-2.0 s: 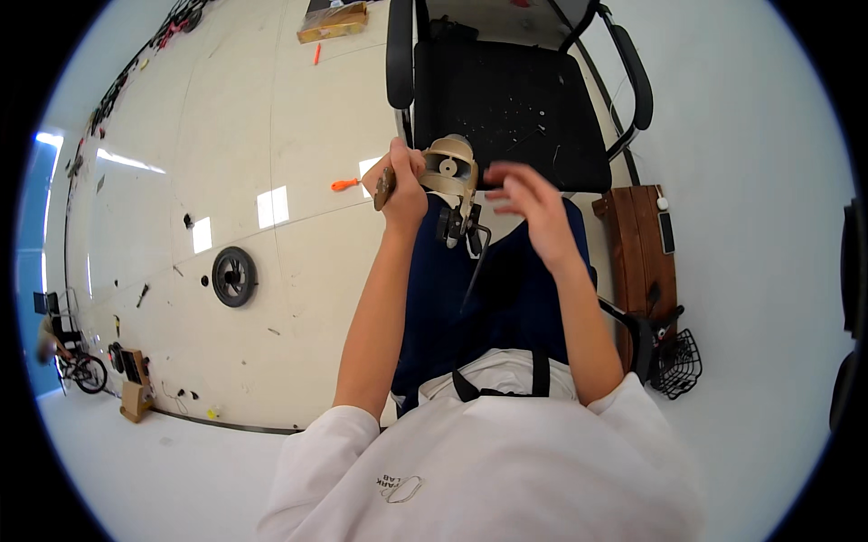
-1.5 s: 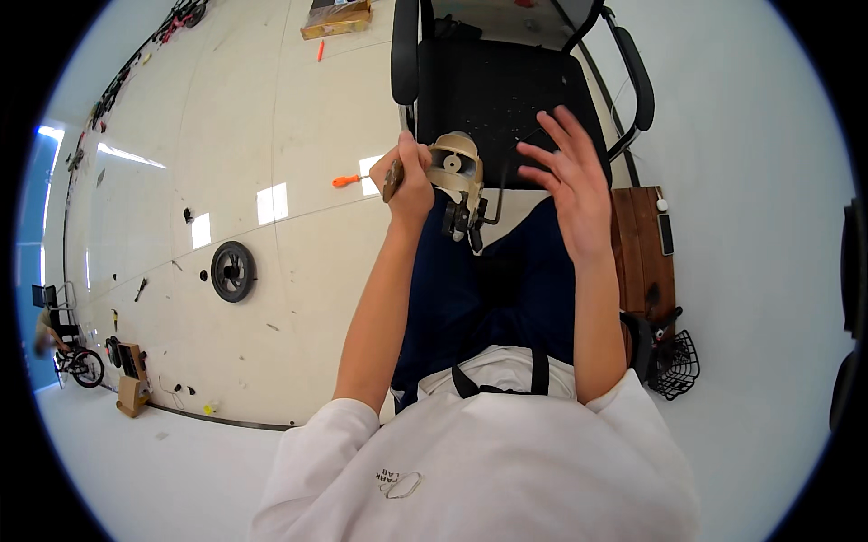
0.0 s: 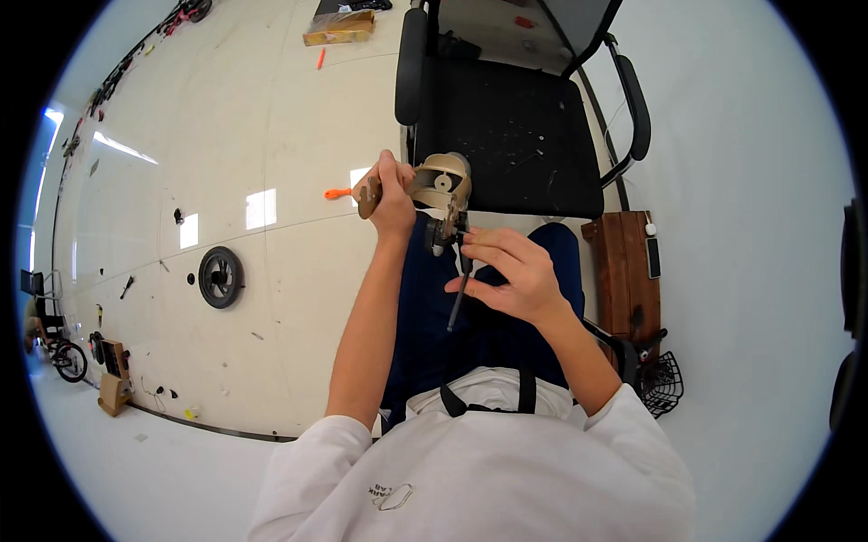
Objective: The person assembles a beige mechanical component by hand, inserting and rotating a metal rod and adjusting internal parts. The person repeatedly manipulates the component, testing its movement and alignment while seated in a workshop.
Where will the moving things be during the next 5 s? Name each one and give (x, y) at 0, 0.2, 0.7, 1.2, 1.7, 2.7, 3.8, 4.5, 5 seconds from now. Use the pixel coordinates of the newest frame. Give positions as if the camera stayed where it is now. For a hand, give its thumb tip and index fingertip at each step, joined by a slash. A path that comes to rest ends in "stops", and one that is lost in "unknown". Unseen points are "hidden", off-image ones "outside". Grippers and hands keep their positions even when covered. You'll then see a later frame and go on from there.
beige bicycle fork with brake caliper: (437, 191) (439, 191) (460, 204) (469, 206) (447, 196) (437, 191) (470, 203) (473, 206) (455, 190)
black L-shaped hex key: (461, 287) (470, 279) (498, 301) (515, 298) (510, 295) (476, 283) (529, 292) (522, 301) (504, 216)
left hand: (385, 153)/(400, 186) (390, 154)/(403, 186) (433, 171)/(436, 197) (447, 176)/(445, 201) (407, 160)/(419, 191) (385, 155)/(397, 190) (440, 175)/(448, 196) (435, 177)/(448, 199) (404, 166)/(419, 195)
right hand: (460, 278)/(472, 246) (484, 270)/(479, 242) (507, 248)/(511, 275) (515, 256)/(520, 282) (515, 251)/(518, 282) (479, 229)/(491, 262) (521, 243)/(535, 266) (515, 247)/(526, 273) (499, 218)/(498, 237)

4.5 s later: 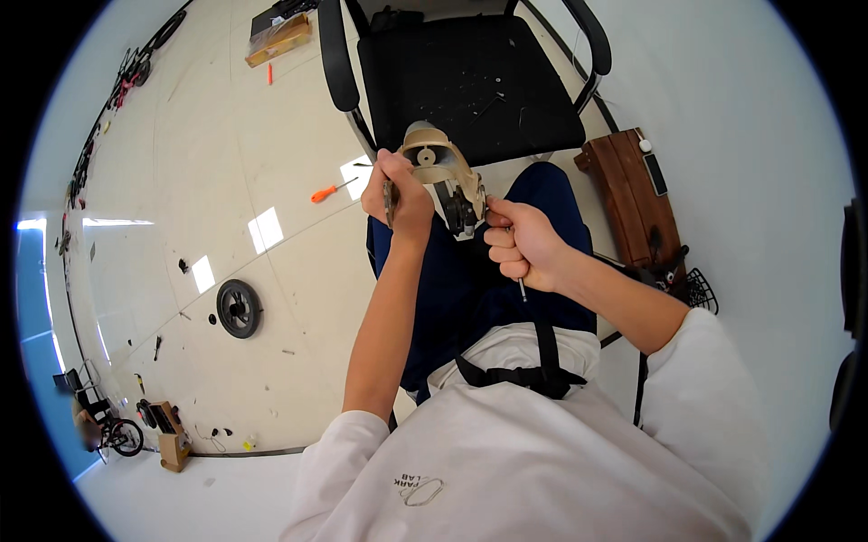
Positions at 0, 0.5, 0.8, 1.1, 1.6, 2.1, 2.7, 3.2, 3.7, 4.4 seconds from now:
beige bicycle fork with brake caliper: (434, 168) (413, 158) (432, 163) (440, 165) (411, 159) (413, 165) (416, 158) (418, 163) (405, 168) (412, 159)
black L-shaped hex key: (511, 252) (469, 169) hidden hidden hidden hidden (466, 135) (474, 163) (457, 248) (468, 124)
left hand: (385, 152)/(407, 169) (355, 151)/(380, 174) (397, 155)/(406, 160) (391, 136)/(405, 155) (376, 137)/(393, 151) (367, 151)/(382, 164) (369, 135)/(385, 149) (375, 142)/(388, 151) (352, 142)/(376, 166) (365, 136)/(381, 152)
right hand: (490, 197)/(507, 222) (464, 173)/(470, 192) (474, 178)/(467, 175) (482, 166)/(465, 155) (469, 172)/(468, 153) (457, 199)/(463, 190) (464, 168)/(472, 123) (468, 178)/(464, 164) (466, 241)/(446, 227) (468, 178)/(462, 150)

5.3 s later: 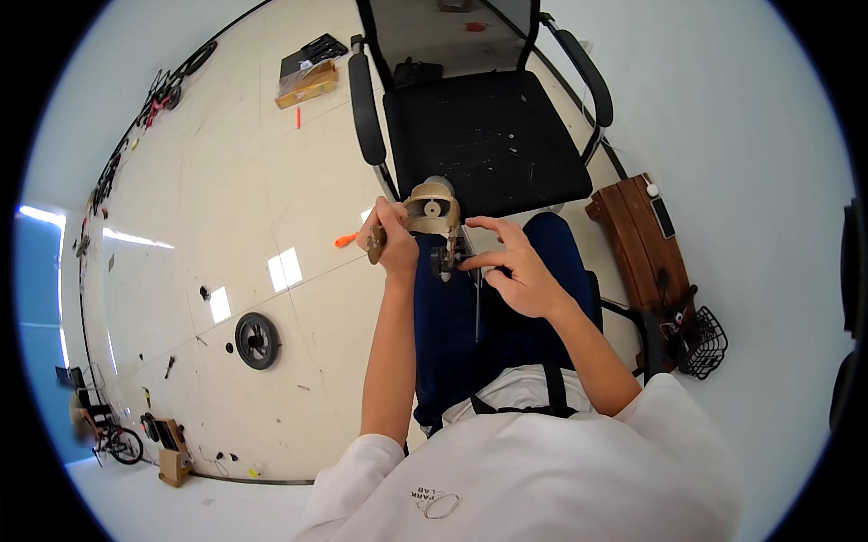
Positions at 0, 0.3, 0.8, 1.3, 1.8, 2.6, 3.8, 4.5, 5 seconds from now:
beige bicycle fork with brake caliper: (430, 220) (429, 219) (428, 220) (434, 221) (428, 221) (428, 222) (433, 214) (423, 218) (405, 216)
black L-shaped hex key: (477, 295) (474, 272) (497, 269) (488, 218) (493, 239) (472, 240) hidden hidden hidden
left hand: (381, 200)/(400, 224) (382, 198)/(402, 224) (382, 198)/(401, 224) (388, 201)/(407, 221) (385, 204)/(404, 224) (389, 207)/(406, 223) (399, 186)/(412, 208) (371, 196)/(393, 218) (338, 202)/(358, 230)
right hand: (494, 277)/(467, 272) (487, 290)/(478, 263) (492, 275)/(481, 249) (475, 217)/(475, 198) (481, 239)/(488, 214) (489, 276)/(465, 242) (483, 303)/(471, 294) (509, 270)/(504, 269) (504, 268)/(496, 265)

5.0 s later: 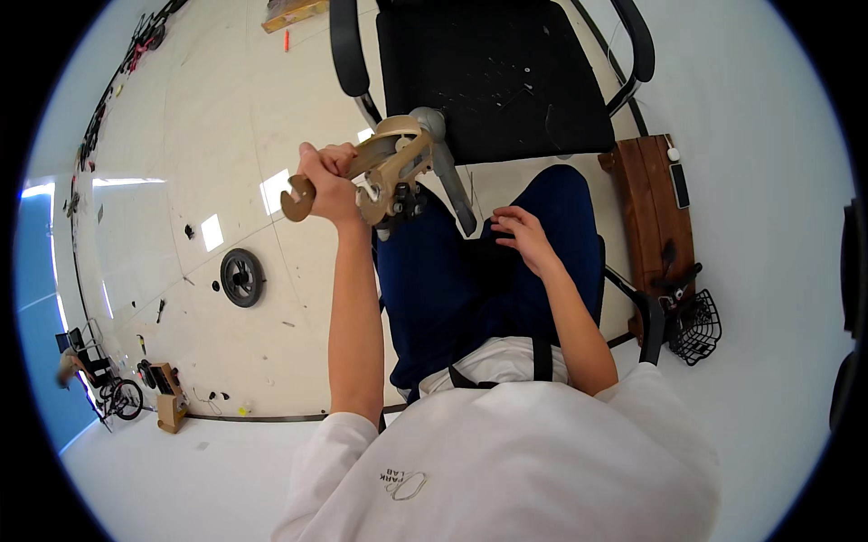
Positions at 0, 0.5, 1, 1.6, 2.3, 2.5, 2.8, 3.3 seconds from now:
beige bicycle fork with brake caliper: (387, 160) (388, 156) (377, 155) (384, 126) (389, 164) (386, 163) (388, 161) (395, 164)
black L-shaped hex key: hidden hidden hidden hidden (503, 216) (480, 204) (467, 237) (467, 260)
left hand: (305, 145)/(329, 177) (285, 137)/(316, 174) (262, 112)/(294, 144) (304, 108)/(327, 138) (315, 167)/(347, 189) (312, 161)/(346, 183) (313, 153)/(345, 176) (316, 154)/(352, 177)
right hand: (502, 218)/(493, 213) (483, 201)/(486, 202) (445, 200)/(451, 204) (456, 213)/(462, 216) (505, 214)/(495, 209) (480, 207)/(480, 205) (453, 188)/(460, 208) (447, 204)/(455, 224)

